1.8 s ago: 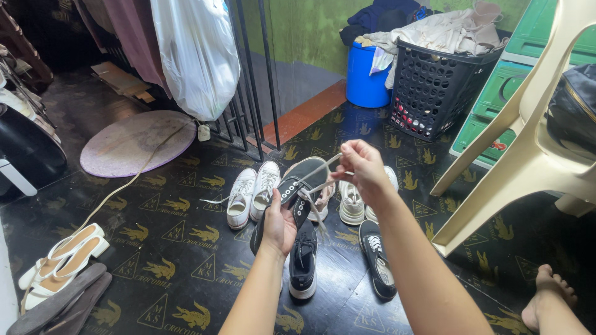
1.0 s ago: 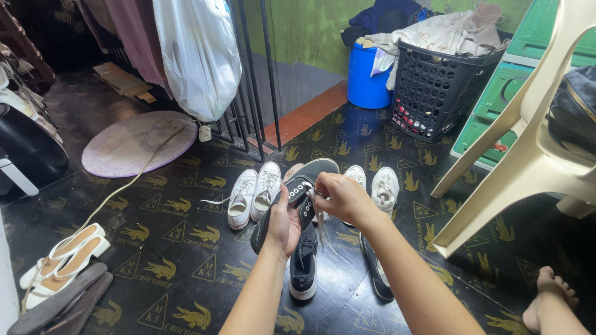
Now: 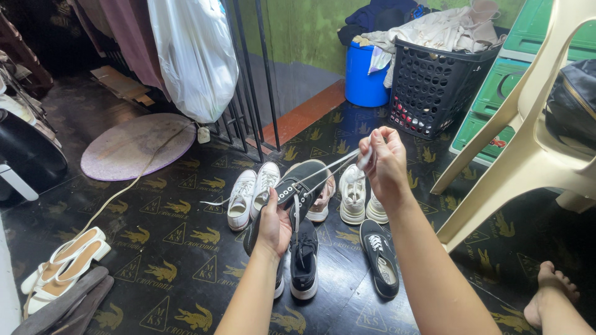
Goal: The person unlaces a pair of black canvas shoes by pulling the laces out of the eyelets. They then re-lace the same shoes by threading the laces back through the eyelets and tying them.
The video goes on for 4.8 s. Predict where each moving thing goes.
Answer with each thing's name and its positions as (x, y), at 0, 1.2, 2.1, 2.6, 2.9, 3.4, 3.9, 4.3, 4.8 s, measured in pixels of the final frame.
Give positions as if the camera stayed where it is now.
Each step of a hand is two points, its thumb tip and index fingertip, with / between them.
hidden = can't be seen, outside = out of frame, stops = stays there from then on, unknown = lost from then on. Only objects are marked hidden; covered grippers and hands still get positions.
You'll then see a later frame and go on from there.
black canvas shoe: (292, 197) (303, 187) (305, 206) (336, 247) (337, 250) (335, 253) (339, 263) stops
white shoelace: (331, 171) (318, 183) (369, 143) (380, 204) (380, 216) (364, 241) (360, 278) (352, 269) (362, 296)
black canvas shoe: (379, 258) (379, 258) (379, 258) (379, 258) (379, 258) (379, 258) (379, 258) (370, 250) (373, 242)
white shoelace: (375, 243) (375, 243) (375, 243) (375, 243) (375, 243) (375, 243) (375, 243) (368, 239) (371, 229)
left hand: (270, 188)/(293, 184) (281, 184)/(302, 176) (282, 198)/(300, 194) (317, 238)/(331, 233) (321, 242)/(332, 237) (319, 244)/(337, 244) (356, 269)/(349, 263) (354, 277)/(347, 266) (359, 263)/(357, 257)
right hand: (372, 131)/(374, 133) (324, 161)/(320, 176) (362, 133)/(363, 144) (379, 189)/(376, 192) (377, 207)/(373, 210) (356, 235)/(355, 238) (354, 259)/(349, 265) (377, 281)/(377, 269) (375, 269)/(379, 266)

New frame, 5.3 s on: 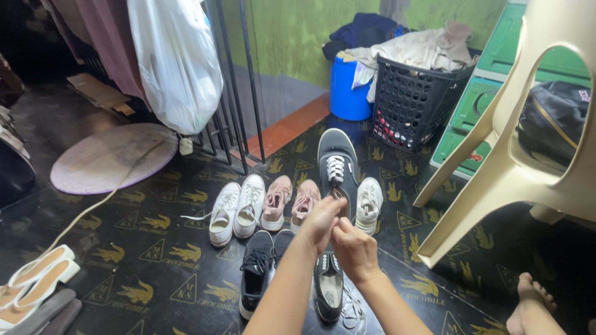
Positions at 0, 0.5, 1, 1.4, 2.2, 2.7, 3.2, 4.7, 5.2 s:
black canvas shoe: (338, 175) (307, 158) (282, 158) (269, 154) (270, 172) (252, 177) (266, 163) (283, 164) (296, 188)
white shoelace: (335, 168) (304, 153) (283, 154) (270, 151) (269, 173) (254, 176) (262, 164) (285, 165) (299, 191)
left hand: (342, 200)/(341, 197) (286, 170)/(315, 171) (272, 162)/(295, 161) (242, 165)/(278, 152) (239, 186)/(290, 174) (217, 184)/(263, 171) (229, 177)/(277, 164) (242, 166)/(287, 159) (279, 184)/(314, 193)
right hand: (334, 232)/(335, 233) (320, 223)/(321, 221) (297, 231)/(302, 238) (275, 235)/(279, 227) (281, 194)/(283, 187) (299, 171)/(299, 170) (276, 185)/(277, 178) (318, 144)/(317, 147) (304, 193)/(307, 186)

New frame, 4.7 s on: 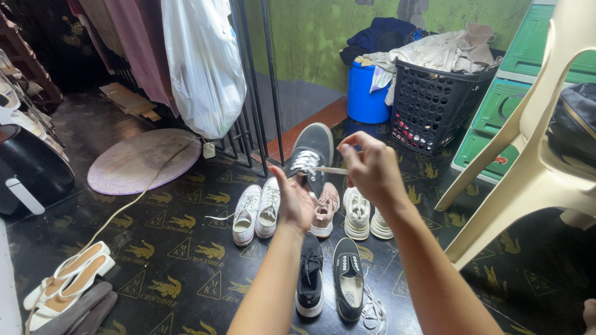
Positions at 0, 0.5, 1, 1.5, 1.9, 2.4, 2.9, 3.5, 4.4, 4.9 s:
black canvas shoe: (308, 165) (319, 188) (319, 184) (316, 180) (313, 177) (314, 174) (316, 175) (317, 180) (306, 182) (309, 172)
white shoelace: (312, 166) (323, 191) (316, 187) (321, 181) (317, 177) (318, 174) (321, 175) (322, 181) (315, 182) (315, 172)
left hand: (267, 167)/(309, 161) (302, 185)/(335, 194) (278, 179)/(324, 178) (286, 162)/(330, 181) (281, 161)/(318, 175) (275, 162)/(321, 164) (289, 169)/(329, 172) (283, 168)/(326, 175) (270, 172)/(309, 173) (269, 168)/(309, 165)
right hand: (343, 146)/(342, 148) (327, 194)/(330, 187) (326, 198)/(324, 191) (325, 183)/(323, 191) (326, 178)/(321, 186) (339, 171)/(336, 186) (321, 178)/(330, 175) (334, 175)/(339, 175) (341, 158)/(327, 164) (322, 171)/(311, 179)

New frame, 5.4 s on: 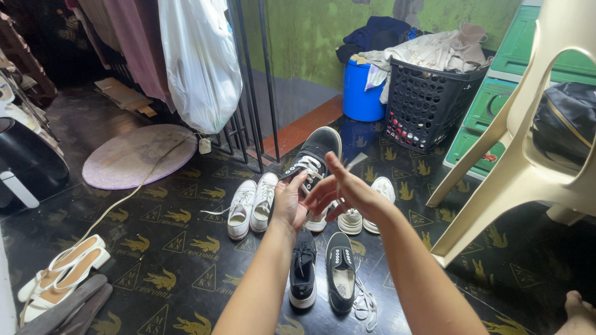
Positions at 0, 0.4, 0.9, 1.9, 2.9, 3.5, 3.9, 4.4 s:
black canvas shoe: (308, 167) (315, 176) (318, 183) (316, 194) (310, 199) stops
white shoelace: (311, 168) (321, 172) (324, 180) (323, 193) (312, 197) (314, 194) (322, 189) (318, 196)
left hand: (303, 173)/(304, 169) (318, 181)/(324, 183) (312, 174)/(326, 174) (300, 187)/(320, 187) (288, 188)/(318, 189) (278, 186)/(309, 187) stops
right hand: (331, 159)/(312, 198) (322, 181)/(327, 182) (335, 177)/(332, 182) (329, 194)/(331, 192) (319, 192)/(320, 188) (336, 179)/(332, 183) (346, 168)/(343, 176) (337, 191)/(341, 196)

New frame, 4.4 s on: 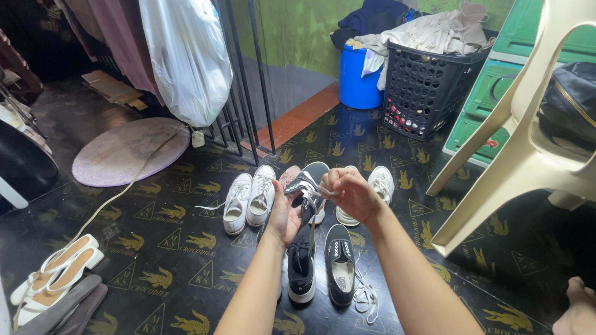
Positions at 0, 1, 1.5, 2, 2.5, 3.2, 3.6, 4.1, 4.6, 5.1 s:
black canvas shoe: (303, 192) (305, 191) (303, 188) (296, 188) (293, 189) (306, 187) (305, 191) (292, 190) (284, 188) (293, 189)
left hand: (271, 181)/(304, 183) (290, 184)/(318, 187) (282, 180)/(316, 183) (267, 179)/(297, 180) (268, 180)/(296, 181) (297, 174)/(313, 186) (298, 183)/(313, 187) (274, 179)/(299, 180) (268, 176)/(293, 179) (267, 180)/(292, 177)
right hand: (331, 185)/(336, 191) (317, 191)/(320, 196) (313, 193)/(318, 191) (324, 184)/(329, 198) (317, 178)/(317, 192) (320, 188)/(320, 188) (321, 184)/(322, 186) (341, 170)/(341, 169) (341, 192)/(356, 192) (367, 152)/(361, 165)

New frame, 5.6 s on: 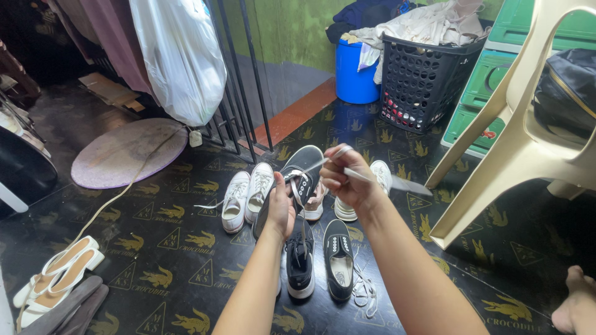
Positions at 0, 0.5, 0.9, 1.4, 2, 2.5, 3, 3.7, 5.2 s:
black canvas shoe: (294, 182) (300, 187) (301, 187) (300, 190) (298, 186) (290, 189) (293, 188) (290, 189) (291, 198)
white shoelace: (307, 174) (306, 187) (310, 191) (314, 196) (315, 184) (306, 181) (310, 181) (310, 193) (301, 190)
left hand: (275, 171)/(307, 176) (284, 179)/(307, 176) (279, 180)/(304, 175) (278, 179)/(307, 176) (279, 177)/(299, 170) (274, 178)/(298, 174) (277, 181)/(300, 178) (274, 184)/(300, 178) (265, 188)/(292, 185)
right hand: (335, 152)/(341, 163) (310, 184)/(313, 176) (315, 180)/(317, 178) (310, 181)/(310, 180) (327, 168)/(328, 177) (328, 172)/(331, 171) (343, 150)/(338, 153) (307, 182)/(310, 180) (323, 191)/(317, 168)

